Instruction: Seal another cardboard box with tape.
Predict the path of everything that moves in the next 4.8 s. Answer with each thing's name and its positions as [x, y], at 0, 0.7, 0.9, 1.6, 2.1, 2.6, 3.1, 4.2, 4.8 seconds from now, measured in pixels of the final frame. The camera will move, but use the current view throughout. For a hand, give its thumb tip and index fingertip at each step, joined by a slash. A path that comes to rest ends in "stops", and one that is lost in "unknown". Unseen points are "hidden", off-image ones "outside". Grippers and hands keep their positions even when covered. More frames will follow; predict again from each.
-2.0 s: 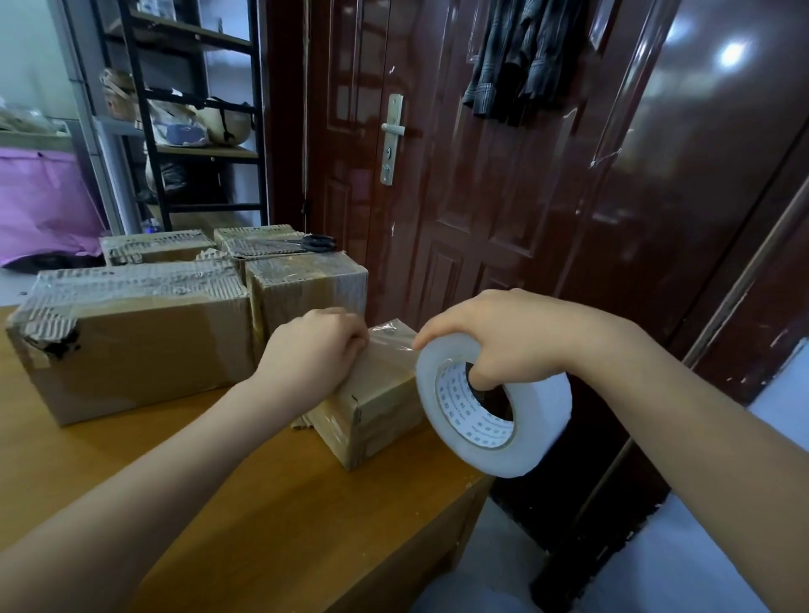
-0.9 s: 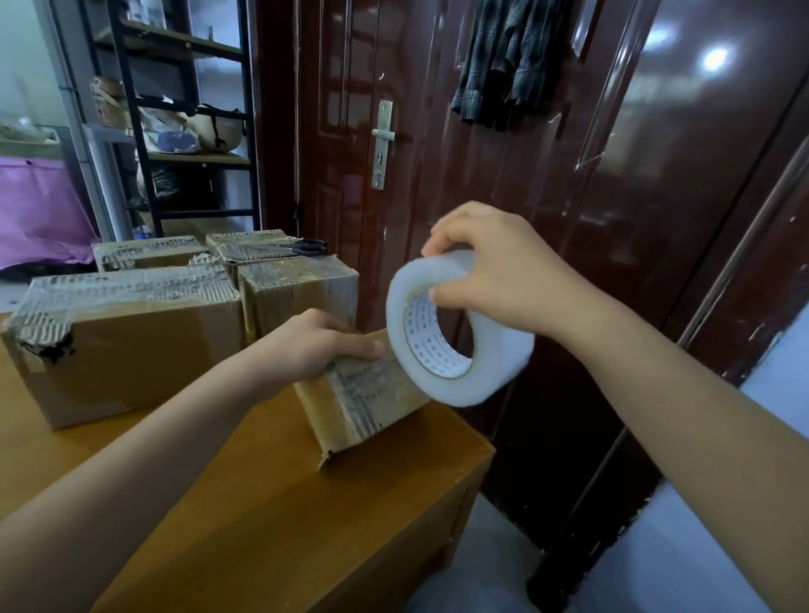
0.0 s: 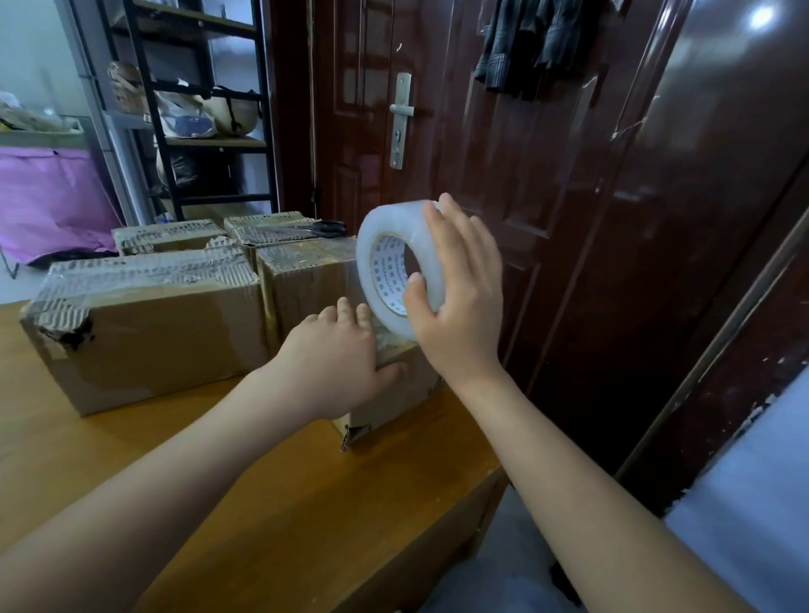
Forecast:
small cardboard box: [383, 386] [391, 383] [389, 377] [396, 366] [383, 371] [377, 378] [390, 379] [410, 371] [404, 362]
roll of clear tape: [404, 269] [420, 276] [476, 320] [556, 417] [522, 397] [491, 415] [478, 411] [429, 276] [435, 268]
left hand: [406, 361]/[370, 293] [405, 360]/[364, 294] [405, 360]/[364, 295] [406, 315]/[379, 345] [389, 314]/[399, 296] [370, 316]/[395, 317] [424, 376]/[396, 331] [427, 358]/[396, 322] [409, 369]/[362, 352]
right hand: [419, 266]/[431, 203] [432, 275]/[416, 185] [478, 304]/[438, 216] [529, 394]/[459, 351] [496, 365]/[436, 325] [464, 375]/[413, 332] [463, 403]/[469, 329] [391, 225]/[378, 212] [434, 297]/[448, 219]

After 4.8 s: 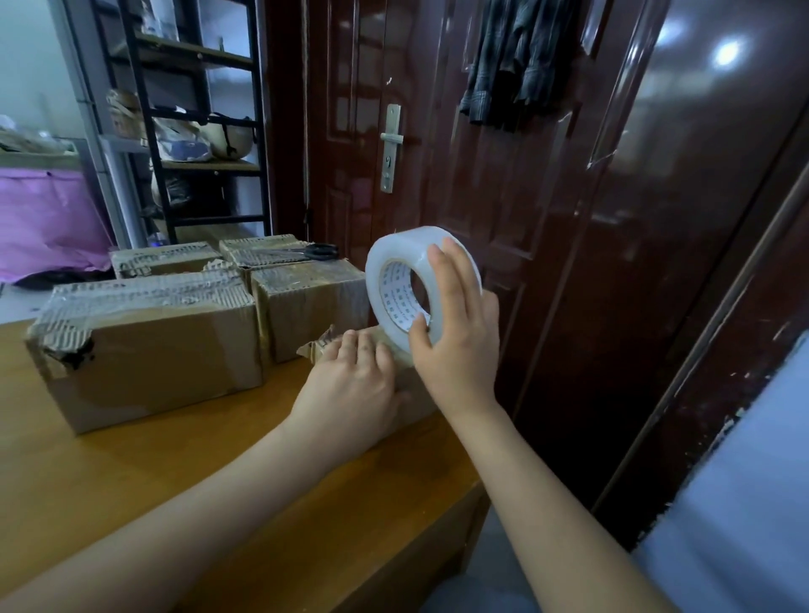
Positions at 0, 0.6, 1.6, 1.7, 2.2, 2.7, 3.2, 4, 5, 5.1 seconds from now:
small cardboard box: [392, 379] [397, 372] [395, 426] [409, 416] [383, 408] [389, 407] [382, 414] [396, 393] [388, 409] [389, 410]
roll of clear tape: [420, 291] [532, 473] [521, 479] [522, 478] [484, 339] [415, 301] [415, 299] [559, 515] [529, 476] [529, 473]
left hand: [397, 386]/[352, 370] [372, 405]/[345, 365] [438, 387]/[407, 348] [439, 430]/[411, 357] [405, 378]/[395, 366] [415, 395]/[387, 326] [410, 391]/[380, 318] [410, 386]/[374, 322] [377, 353]/[406, 335] [371, 359]/[427, 345]
right hand: [420, 317]/[431, 246] [524, 431]/[458, 353] [503, 427]/[430, 395] [506, 430]/[432, 394] [441, 295]/[410, 234] [425, 225]/[406, 235] [429, 312]/[452, 253] [549, 476]/[461, 426] [517, 449]/[446, 391] [513, 449]/[467, 388]

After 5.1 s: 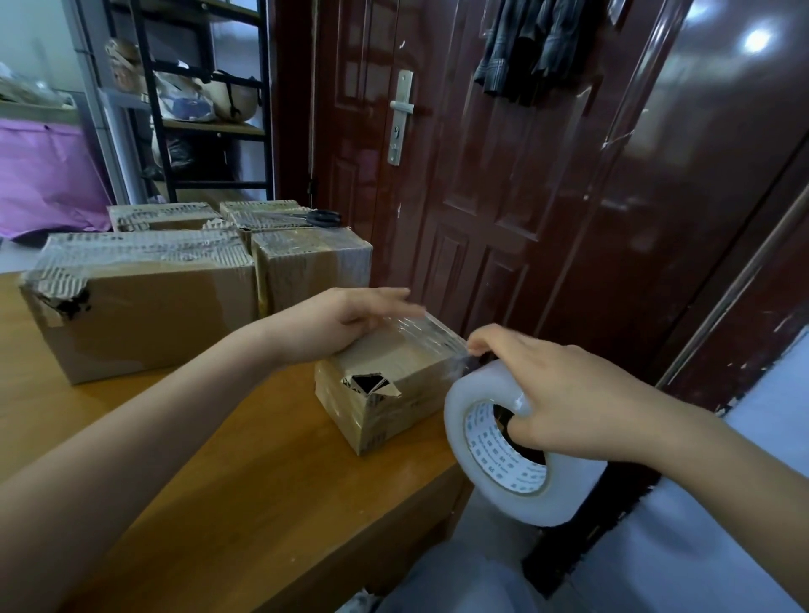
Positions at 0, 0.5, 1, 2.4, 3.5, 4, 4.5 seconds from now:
small cardboard box: [386, 377] [396, 379] [372, 358] [379, 352] [365, 338] [365, 366] [377, 370]
roll of clear tape: [521, 444] [523, 441] [498, 343] [408, 261] [510, 446] [490, 430] [504, 417]
left hand: [370, 326]/[427, 314] [441, 392]/[422, 332] [389, 332]/[397, 316] [383, 339]/[350, 329] [369, 282]/[352, 301] [357, 300]/[374, 309] [399, 360]/[372, 319]
right hand: [507, 420]/[464, 358] [488, 404]/[478, 370] [451, 302]/[440, 277] [409, 278]/[430, 196] [494, 419]/[429, 355] [466, 390]/[413, 358] [482, 392]/[420, 335]

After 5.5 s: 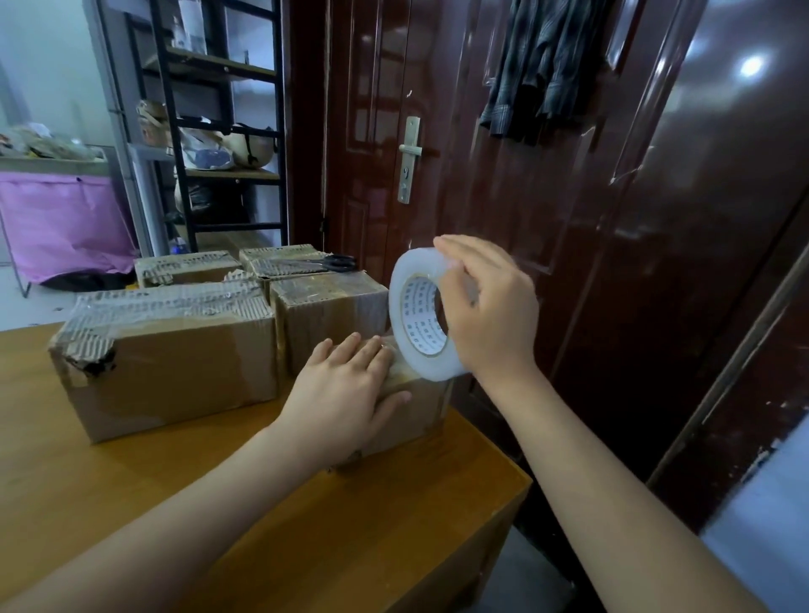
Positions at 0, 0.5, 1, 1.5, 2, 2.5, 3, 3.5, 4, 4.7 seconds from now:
small cardboard box: [394, 404] [394, 408] [400, 394] [386, 382] [363, 365] [340, 348] [336, 351] [340, 345] stops
roll of clear tape: [432, 313] [440, 313] [483, 461] [509, 466] [465, 440] [472, 431] stops
black-handled scissors: [324, 262] [324, 262] [324, 262] [324, 262] [324, 262] [324, 262] [323, 262] [352, 216] [484, 315] [482, 337]
left hand: [402, 395]/[370, 374] [399, 394]/[365, 375] [406, 385]/[374, 341] [390, 376]/[368, 331] [390, 341]/[370, 332] [439, 353]/[391, 328] [442, 352]/[389, 328] [429, 347]/[392, 319] [440, 351]/[394, 320] [439, 353]/[391, 321]
right hand: [453, 255]/[435, 242] [437, 332]/[464, 259] [487, 439]/[460, 347] [501, 442]/[450, 369] [453, 416]/[410, 347] [398, 275]/[394, 262] [349, 257]/[344, 260] [367, 230]/[376, 220] [504, 321]/[508, 343] [502, 344]/[521, 350]

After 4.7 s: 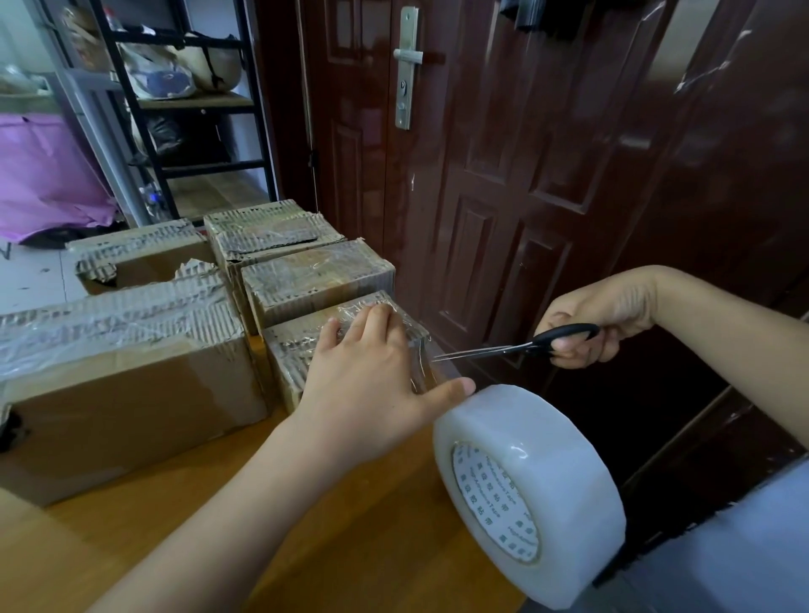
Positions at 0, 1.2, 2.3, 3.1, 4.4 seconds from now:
small cardboard box: [339, 354] [336, 356] [343, 366] [348, 369] [358, 390]
black-handled scissors: [528, 345] [343, 236] [332, 261] stops
left hand: [473, 381]/[402, 313] [466, 377]/[401, 309] [431, 355]/[400, 330] [426, 333]/[397, 315] [336, 385]/[333, 342]
right hand: [560, 361]/[577, 356] [359, 240]/[367, 230] [445, 380]/[453, 369] [442, 383]/[450, 374] [475, 386]/[467, 389]

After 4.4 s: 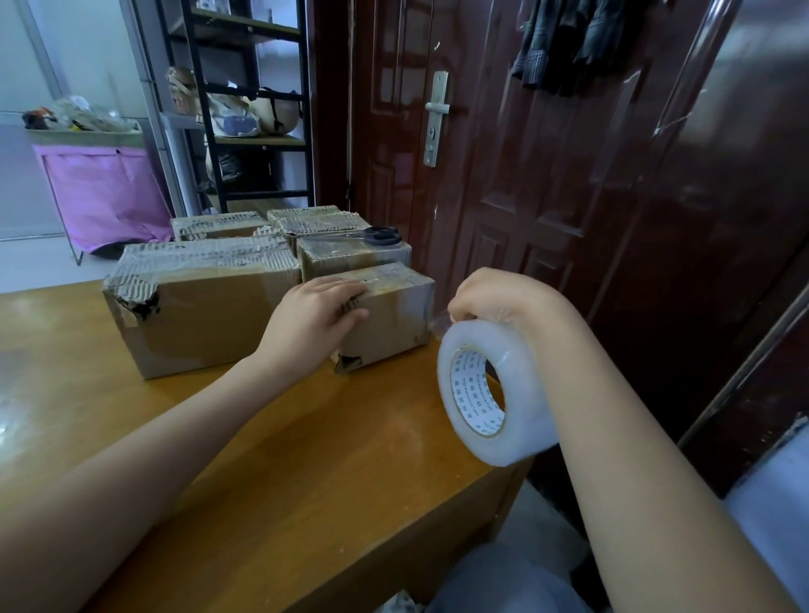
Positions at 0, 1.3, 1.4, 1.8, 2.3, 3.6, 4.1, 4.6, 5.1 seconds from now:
small cardboard box: [377, 316] [403, 345] [401, 345] [397, 348] [397, 350] [396, 350] [401, 348] [396, 346] [405, 348]
roll of clear tape: [497, 392] [506, 395] [504, 395] [499, 397] [500, 398] [500, 397] [500, 396] [502, 396] [514, 401]
left hand: [362, 308]/[362, 280] [424, 336]/[433, 329] [424, 334]/[435, 330] [416, 333]/[433, 330] [417, 331]/[441, 332] [418, 347]/[406, 351] [425, 365]/[409, 355] [379, 312]/[410, 305] [413, 352]/[425, 322]
right hand: [465, 324]/[459, 327] [475, 318]/[475, 316] [472, 320]/[469, 320] stops

